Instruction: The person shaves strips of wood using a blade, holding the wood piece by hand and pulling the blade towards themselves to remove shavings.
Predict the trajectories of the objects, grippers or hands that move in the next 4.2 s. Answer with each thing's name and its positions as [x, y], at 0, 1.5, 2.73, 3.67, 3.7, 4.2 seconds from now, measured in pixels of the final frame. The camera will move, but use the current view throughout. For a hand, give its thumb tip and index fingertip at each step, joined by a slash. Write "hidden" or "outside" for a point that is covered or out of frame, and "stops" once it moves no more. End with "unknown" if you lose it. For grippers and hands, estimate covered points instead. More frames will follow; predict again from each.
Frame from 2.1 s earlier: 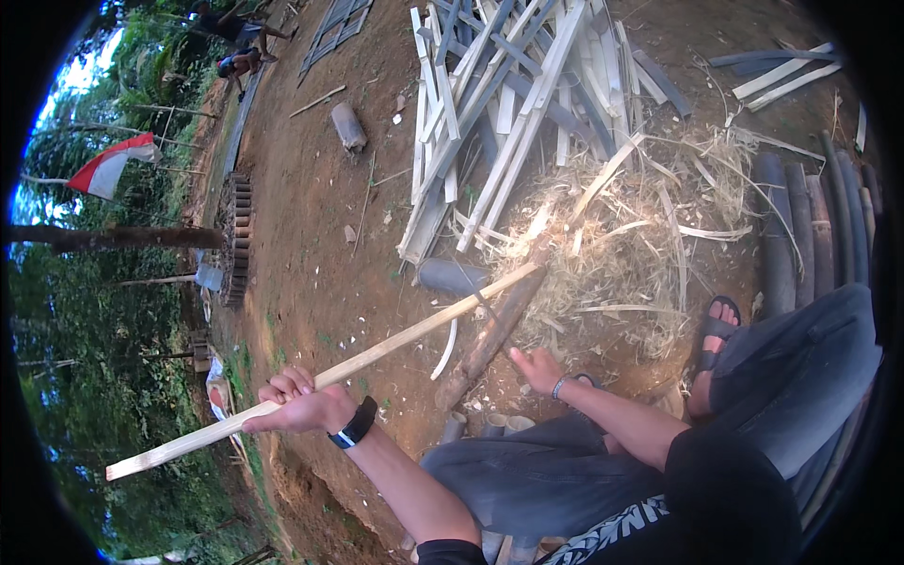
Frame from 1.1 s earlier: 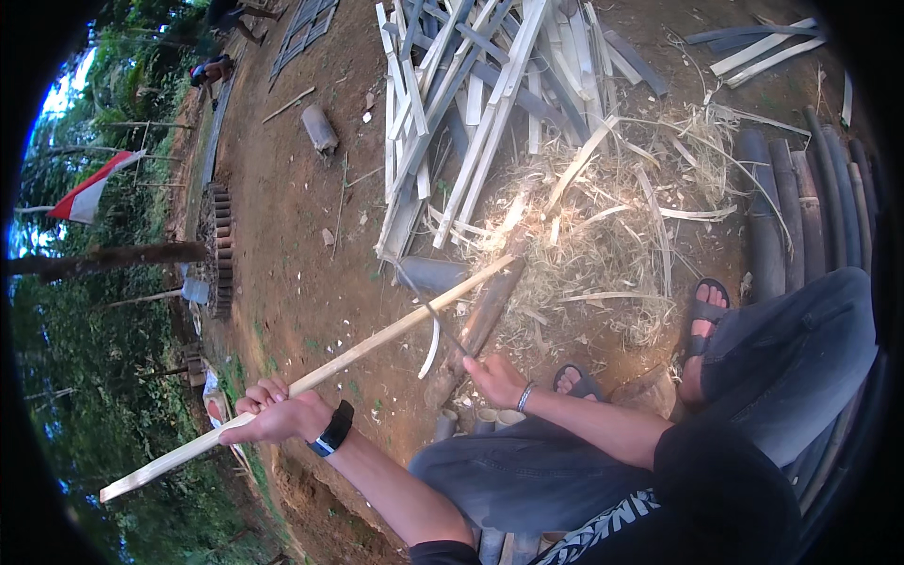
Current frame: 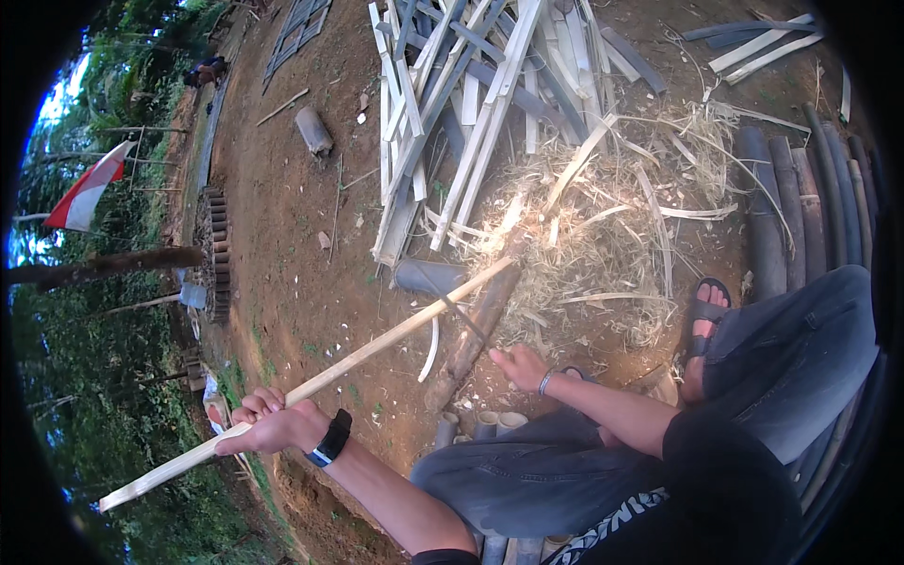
long bamboo strip: [308, 388] [312, 386] [256, 426] [262, 423] [263, 426] [314, 399]
machete blade: [455, 309] [507, 272] [444, 310] [415, 336] [410, 335] [431, 331]
left hand: [217, 456]/[249, 422] [211, 470]/[254, 420] [232, 452]/[263, 407] [240, 454]/[278, 420] [242, 456]/[280, 421] [240, 463]/[279, 432]
right hand: [489, 354]/[517, 376] [519, 321]/[528, 355] [488, 376]/[518, 382] [482, 383]/[502, 395] [476, 386]/[494, 401] [475, 378]/[497, 403]

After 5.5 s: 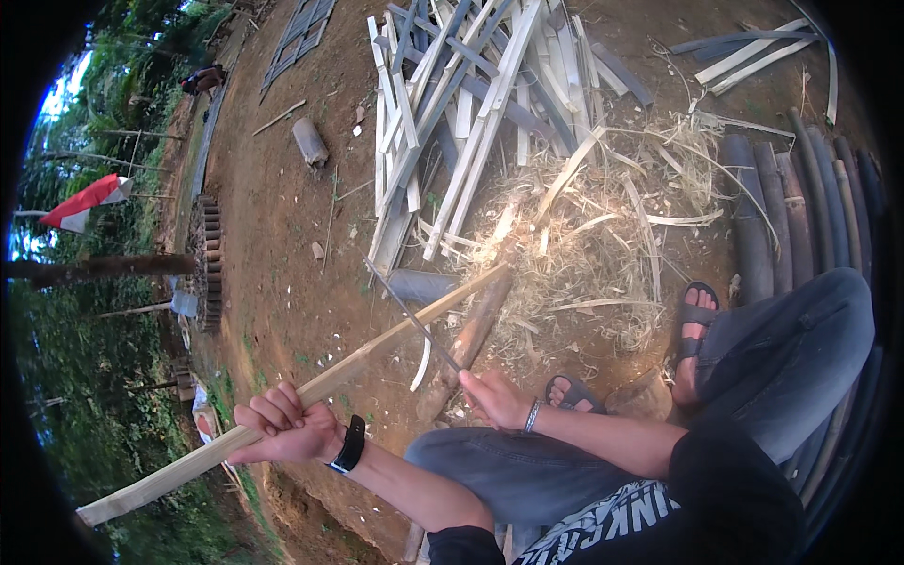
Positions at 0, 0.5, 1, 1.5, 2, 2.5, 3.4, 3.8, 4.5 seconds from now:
long bamboo strip: [314, 390] [312, 391] [312, 388] [317, 386] [321, 381] [327, 377] [327, 369] [322, 372] [319, 375]
machete blade: [411, 316] [428, 310] [428, 319] [454, 295] [491, 283] [444, 296] [492, 292] [383, 308] [475, 293]
left hand: [229, 463]/[269, 430] [229, 462]/[269, 433] [229, 462]/[269, 429] [227, 465]/[266, 432] [227, 462]/[266, 429] [222, 459]/[264, 428] [220, 449]/[260, 419] stops
right hand: [463, 373]/[483, 407] [473, 367]/[492, 399] [479, 367]/[503, 399] [488, 353]/[509, 391] [516, 327]/[529, 367] [491, 349]/[514, 380] [522, 326]/[533, 357] [449, 364]/[476, 400] [495, 333]/[507, 372]

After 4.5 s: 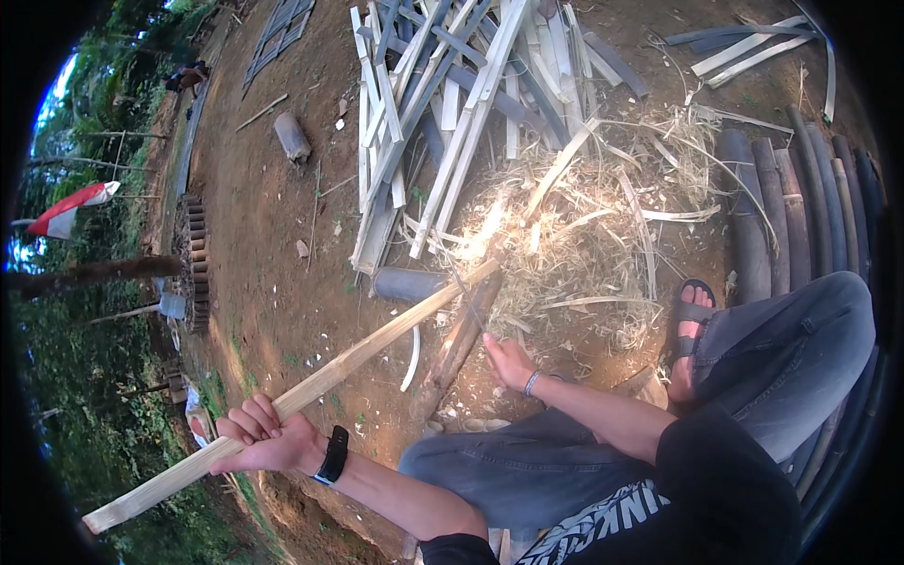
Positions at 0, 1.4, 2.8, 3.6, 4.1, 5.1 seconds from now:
machete blade: [465, 294] [427, 304] [392, 321] [455, 297] [486, 292] [498, 272]
left hand: [212, 472]/[247, 438] [207, 462]/[235, 425] [206, 469]/[241, 434] [205, 461]/[235, 424] [212, 448]/[241, 421] [228, 473]/[258, 445]
right hand: [487, 336]/[500, 374] [475, 357]/[503, 384] [448, 375]/[482, 394] [489, 345]/[515, 366] [516, 340]/[543, 368] [516, 309]/[533, 343]

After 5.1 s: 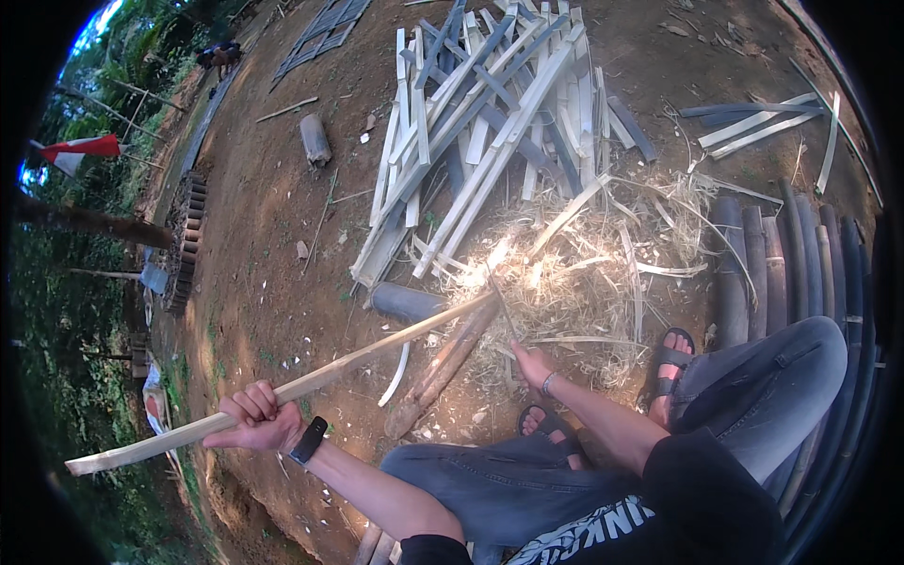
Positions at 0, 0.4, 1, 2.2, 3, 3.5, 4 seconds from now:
long bamboo strip: [299, 386] [302, 387] [275, 391] [250, 394] [214, 413] [228, 454] [266, 470]
machete blade: [500, 301] [491, 321] [423, 333] [388, 329] [420, 332] [398, 352] [400, 362]
left hand: [205, 443]/[245, 421] [209, 445]/[248, 424] [211, 432]/[244, 402] [202, 415]/[241, 391] [154, 453]/[194, 394] [162, 510]/[202, 453] [188, 539]/[223, 496]
right hand: [512, 338]/[523, 372] [509, 356]/[526, 383] [462, 394]/[491, 414] [447, 400]/[467, 430] [464, 406]/[489, 427] [468, 424]/[482, 459] [465, 430]/[489, 463]

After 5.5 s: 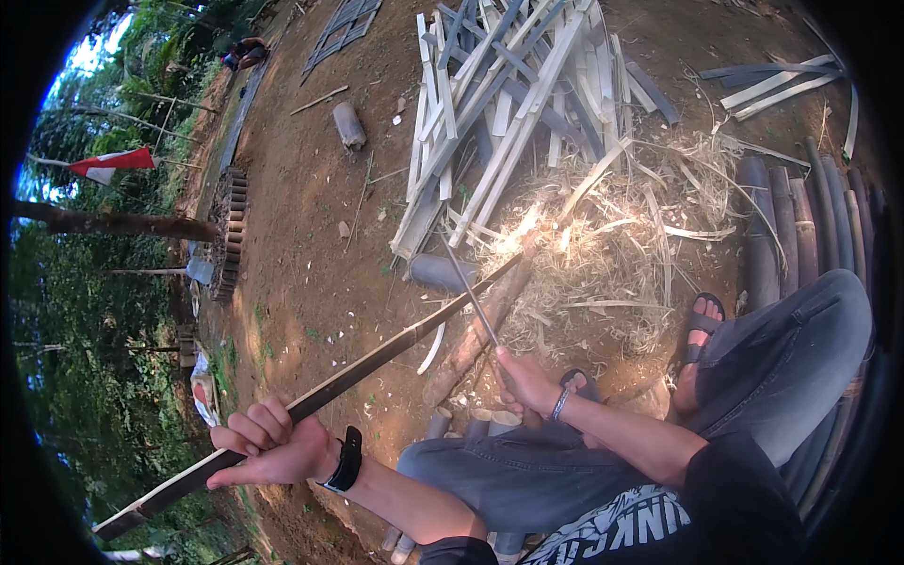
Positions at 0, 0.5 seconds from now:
machete blade: [468, 290] [424, 301]
right hand: [500, 347]/[515, 391] [487, 367]/[509, 402]

